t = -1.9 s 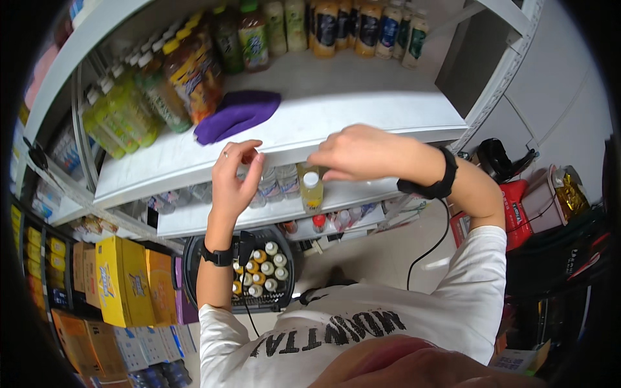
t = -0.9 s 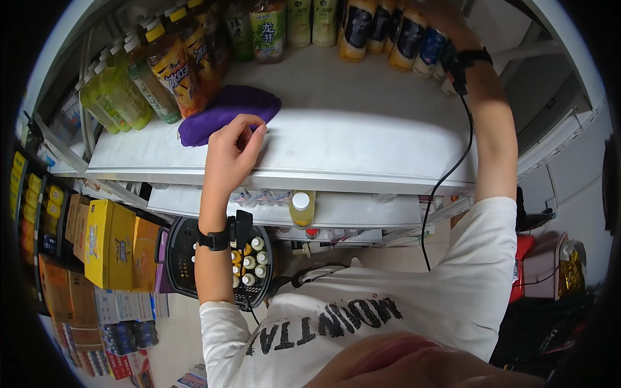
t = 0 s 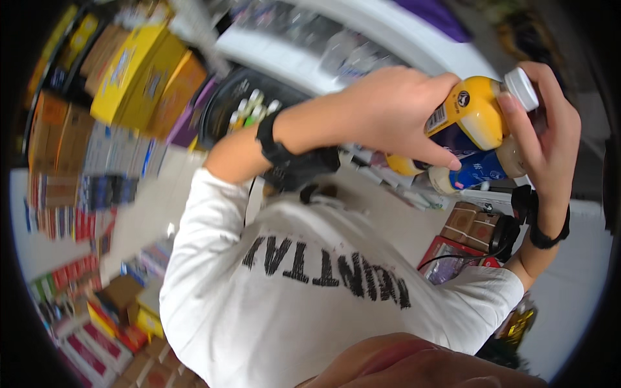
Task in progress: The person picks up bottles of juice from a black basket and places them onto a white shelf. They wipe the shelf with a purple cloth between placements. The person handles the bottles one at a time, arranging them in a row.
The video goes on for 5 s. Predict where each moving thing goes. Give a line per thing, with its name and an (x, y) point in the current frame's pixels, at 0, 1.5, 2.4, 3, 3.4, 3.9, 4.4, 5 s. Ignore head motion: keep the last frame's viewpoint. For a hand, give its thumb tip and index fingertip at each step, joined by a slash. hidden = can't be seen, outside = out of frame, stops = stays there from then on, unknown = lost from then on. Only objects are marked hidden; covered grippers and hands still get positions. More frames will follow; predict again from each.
orange juice bottle with dark label: (461, 121) (276, 143) (291, 167) stops
white bottle with blue label: (477, 169) hidden (272, 156) stops
white bottle with dark green label: (575, 133) (575, 133) (575, 133) (575, 133) (575, 133) (575, 133) (566, 124) (572, 117)
white bottle with dark green label: (575, 120) (575, 120) (575, 120) (575, 120) (575, 120) (575, 120) (567, 108) (582, 164)
left hand: (441, 158)/(451, 94) (259, 159)/(256, 128) (245, 138)/(247, 123) (438, 59)/(447, 51) (456, 40)/(451, 36) (448, 42)/(441, 37) (454, 47)/(447, 42) (479, 72)/(473, 45)
right hand: (498, 91)/(509, 75) (257, 146)/(258, 135) (317, 153)/(314, 144) (483, 143)/(487, 130) (555, 134)/(560, 127) (578, 98)/(583, 94) (575, 84)/(579, 91) (582, 88)/(586, 90)

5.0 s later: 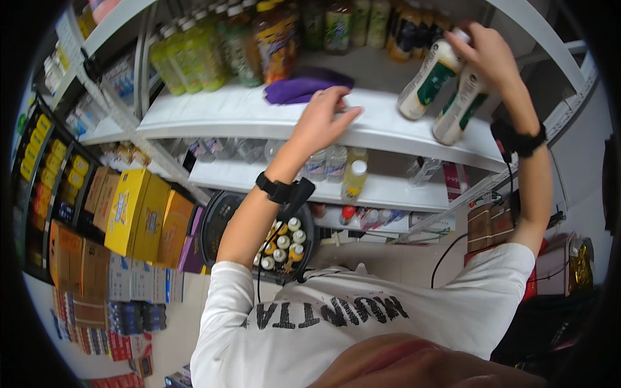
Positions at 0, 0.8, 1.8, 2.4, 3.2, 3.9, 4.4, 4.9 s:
white bottle with dark green label: (430, 78) (228, 242) (264, 243) (275, 243) (293, 237) stops
white bottle with dark green label: (460, 105) (290, 240) (300, 246) (281, 261) stops
left hand: (359, 115)/(346, 95) (234, 259)/(220, 239) (263, 260)/(252, 239) (269, 258)/(260, 239) (265, 250)/(262, 237) (326, 140)/(327, 134) (342, 102)/(336, 101) (341, 104)/(334, 101)
right hand: (449, 34)/(458, 30) (280, 214)/(287, 211) (309, 233)/(308, 228) (290, 237)/(282, 227) (303, 258)/(304, 252) (391, 151)/(395, 135) (392, 19)/(388, 0) outside

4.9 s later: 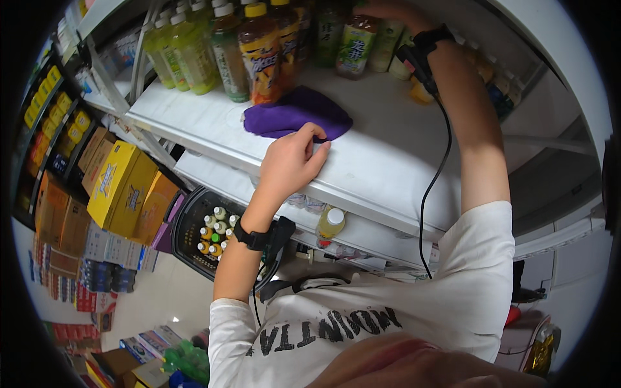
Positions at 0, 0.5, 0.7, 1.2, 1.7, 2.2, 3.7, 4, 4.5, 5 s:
tea bottle with green cap: (356, 46) (365, 53) (399, 96) (317, 233) (203, 251) (237, 255) (248, 266) stops
tea bottle with green cap: hidden (351, 38) (374, 67) (260, 286) (238, 242) (242, 261) stops
pale green drink bottle: (384, 47) (384, 47) (384, 47) (384, 47) (384, 47) (384, 47) (384, 47) (384, 47) (379, 61) (286, 228)
pale green drink bottle: (402, 58) (402, 58) (402, 58) (402, 58) (402, 58) (402, 58) (402, 58) (405, 52) (401, 84) (227, 286)
left hand: (326, 145)/(320, 139) (326, 139)/(318, 135) (330, 144)/(324, 128) (292, 265)/(291, 217) (196, 265)/(185, 246) (220, 253)/(224, 243) (304, 132)/(297, 132) (303, 134)/(294, 135) (307, 129)/(299, 126) (257, 263)/(258, 212)
right hand: (353, 5)/outside (366, 8)/(374, 3) (392, 28)/(393, 11) (287, 229)/(273, 205) (247, 247)/(247, 242) (265, 268)/(263, 262) (394, 5)/outside (391, 8)/outside (402, 26)/(419, 25) (231, 209)/(249, 188)

